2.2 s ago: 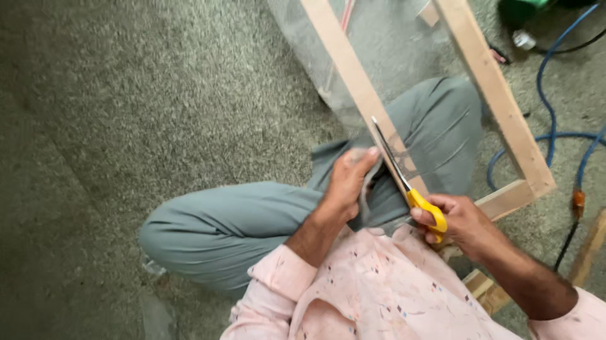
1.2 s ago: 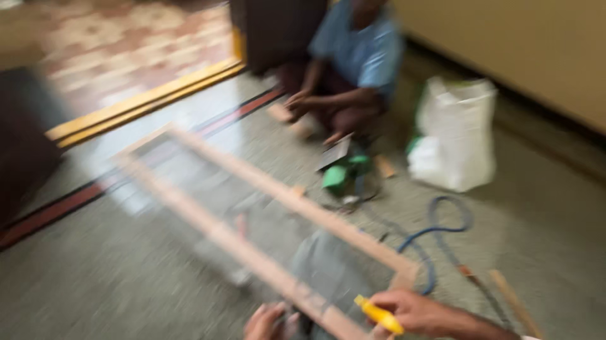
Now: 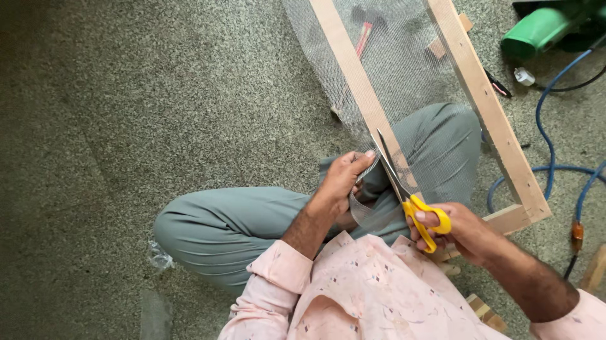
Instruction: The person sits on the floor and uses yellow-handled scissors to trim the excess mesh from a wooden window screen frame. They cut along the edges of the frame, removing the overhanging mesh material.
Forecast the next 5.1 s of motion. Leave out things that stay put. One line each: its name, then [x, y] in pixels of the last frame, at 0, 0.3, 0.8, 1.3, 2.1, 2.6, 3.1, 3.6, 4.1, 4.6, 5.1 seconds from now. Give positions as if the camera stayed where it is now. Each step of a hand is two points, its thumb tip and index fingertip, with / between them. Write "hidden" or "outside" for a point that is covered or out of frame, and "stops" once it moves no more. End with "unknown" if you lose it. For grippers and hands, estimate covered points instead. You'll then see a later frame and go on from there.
yellow-handled scissors: [409, 201] [443, 227] [408, 196] [404, 195] [398, 178] [395, 176] [397, 177] [430, 192] [410, 197] [381, 159] [378, 157]
wooden screen frame with mesh: [417, 76] [420, 78] [418, 82] [416, 84] [414, 86] [412, 87] [417, 89] [409, 89] [415, 85] [401, 79] [396, 81]
left hand: [371, 155]/[371, 163] [375, 157]/[368, 170] [372, 161]/[371, 176] [369, 164]/[369, 178] [349, 165]/[348, 181] [348, 167]/[348, 184] [344, 173]/[342, 188] [352, 160]/[343, 156] [356, 126]/[360, 135] stops
right hand: [421, 215]/[412, 226] [455, 237]/[443, 249] [414, 211]/[408, 219] [410, 210]/[406, 219] [406, 191]/[401, 201] [400, 189]/[399, 200] [403, 190]/[401, 199] [443, 214]/[427, 220] [417, 211]/[413, 226] [389, 168]/[387, 181] [385, 167]/[384, 181]

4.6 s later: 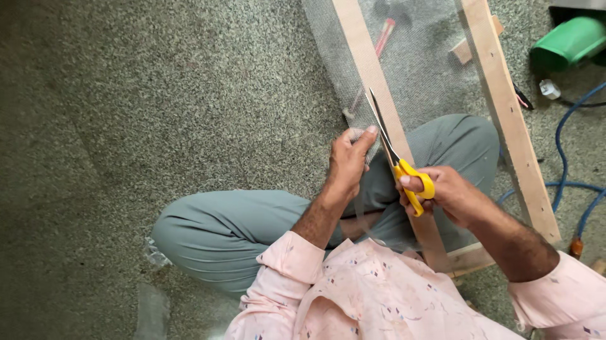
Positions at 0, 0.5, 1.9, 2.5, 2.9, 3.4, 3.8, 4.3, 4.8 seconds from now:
left hand: [373, 128]/[375, 138] [371, 129]/[374, 138] [365, 139]/[372, 137] [362, 140]/[369, 140] [362, 141]/[370, 137] [362, 141]/[372, 135] [369, 129]/[362, 129] stops
right hand: [408, 179]/[401, 189] [403, 178]/[398, 189] [401, 181]/[394, 190] [398, 179]/[389, 191] stops

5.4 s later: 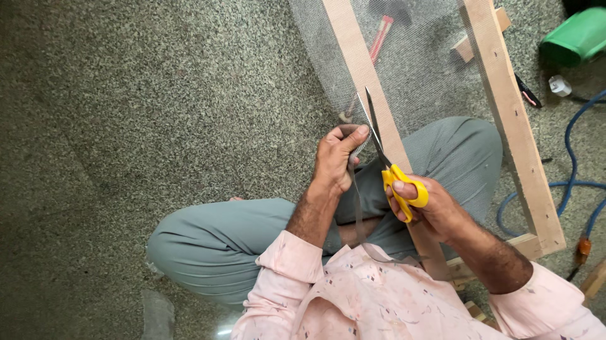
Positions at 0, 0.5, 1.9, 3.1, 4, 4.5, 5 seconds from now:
yellow-handled scissors: [390, 169] [390, 169] [385, 150] [515, 177] [572, 153] outside [603, 186]
wooden screen frame with mesh: [432, 77] [432, 79] [424, 78] [434, 77] [453, 96] [442, 106] [440, 108]
left hand: [363, 128]/[358, 130] [361, 129]/[359, 130] [355, 102]/[352, 104] [352, 106]/[352, 105] [380, 149]/[381, 143] [375, 174]/[374, 174] [372, 167]/[377, 168]
right hand: [397, 185]/[389, 196] [397, 186]/[391, 193] [387, 165]/[386, 175] [527, 206]/[495, 191] [551, 169]/[549, 169] [585, 191]/[580, 199] [562, 202]/[566, 204]

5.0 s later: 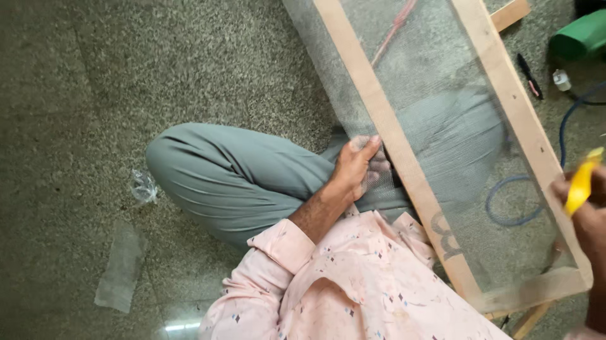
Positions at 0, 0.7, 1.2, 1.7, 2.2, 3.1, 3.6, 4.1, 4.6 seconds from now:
yellow-handled scissors: [585, 175] [441, 200] [414, 170] [416, 169] [416, 168] [404, 150] [402, 144] [404, 140] [395, 127]
wooden screen frame with mesh: [445, 90] [436, 81] [434, 76] [435, 77] [432, 77] [428, 62] [430, 59] stops
left hand: [377, 138]/[380, 142] [378, 135]/[385, 142] [378, 133]/[384, 140] [380, 133]/[385, 140] [379, 135]/[384, 141] [368, 110]/[371, 112] [370, 112]/[375, 111] [366, 107]/[371, 109] [363, 93]/[370, 98]
right hand: [549, 188]/[550, 194] [446, 210]/[448, 224] [422, 183]/[419, 192] [423, 184]/[421, 190] [424, 183]/[425, 191] [411, 163]/[408, 173] [410, 155]/[408, 167] [411, 153]/[407, 163] [403, 137]/[399, 149]

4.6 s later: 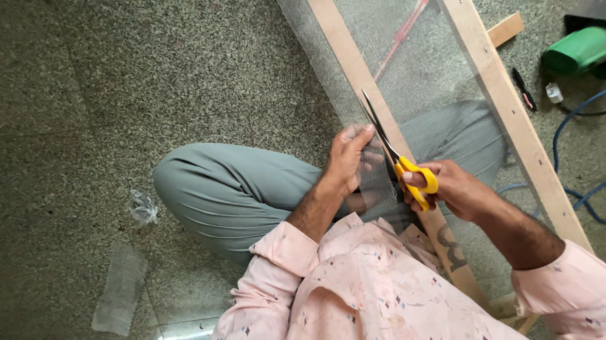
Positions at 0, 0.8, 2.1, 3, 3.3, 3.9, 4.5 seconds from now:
yellow-handled scissors: [400, 162] [409, 174] hidden outside [538, 113] [466, 178] [436, 143]
wooden screen frame with mesh: [436, 94] [427, 75] outside outside [471, 54] [462, 31] [462, 36]
left hand: [369, 127]/[375, 131] [357, 121]/[362, 120] outside outside [379, 70]/[371, 76] [387, 86]/[393, 87] [397, 95]/[401, 98]
right hand: [409, 175]/[403, 184] [423, 191]/[423, 205] unknown

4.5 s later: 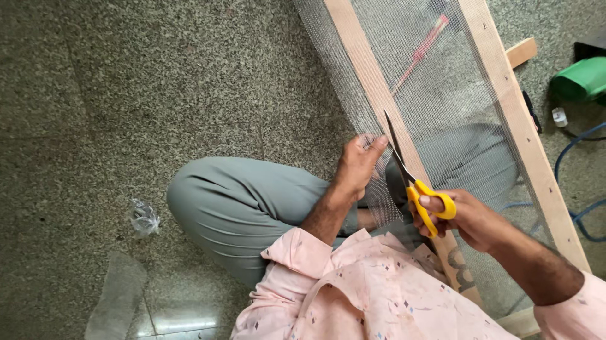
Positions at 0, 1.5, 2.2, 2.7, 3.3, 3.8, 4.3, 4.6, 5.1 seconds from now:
yellow-handled scissors: [414, 186] [416, 185] [414, 182] [415, 183] [416, 182] [416, 181] [417, 181] [416, 181] [397, 178]
wooden screen frame with mesh: [445, 94] [443, 101] [443, 101] [443, 101] [442, 101] [442, 102] [441, 102] [439, 103] [441, 109]
left hand: [384, 138]/[386, 139] [387, 150]/[394, 153] [388, 152]/[395, 155] [389, 152]/[396, 156] [390, 152]/[397, 155] [390, 153]/[397, 154] [389, 153]/[397, 155] [387, 153]/[395, 154] [374, 137]/[376, 139]
right hand: [425, 199]/[416, 212] [428, 196]/[415, 208] [423, 196]/[414, 205] [421, 201]/[414, 205] [423, 198]/[418, 205] [424, 199]/[416, 205] [423, 200]/[416, 205] [423, 199]/[417, 207] [395, 197]/[400, 208]

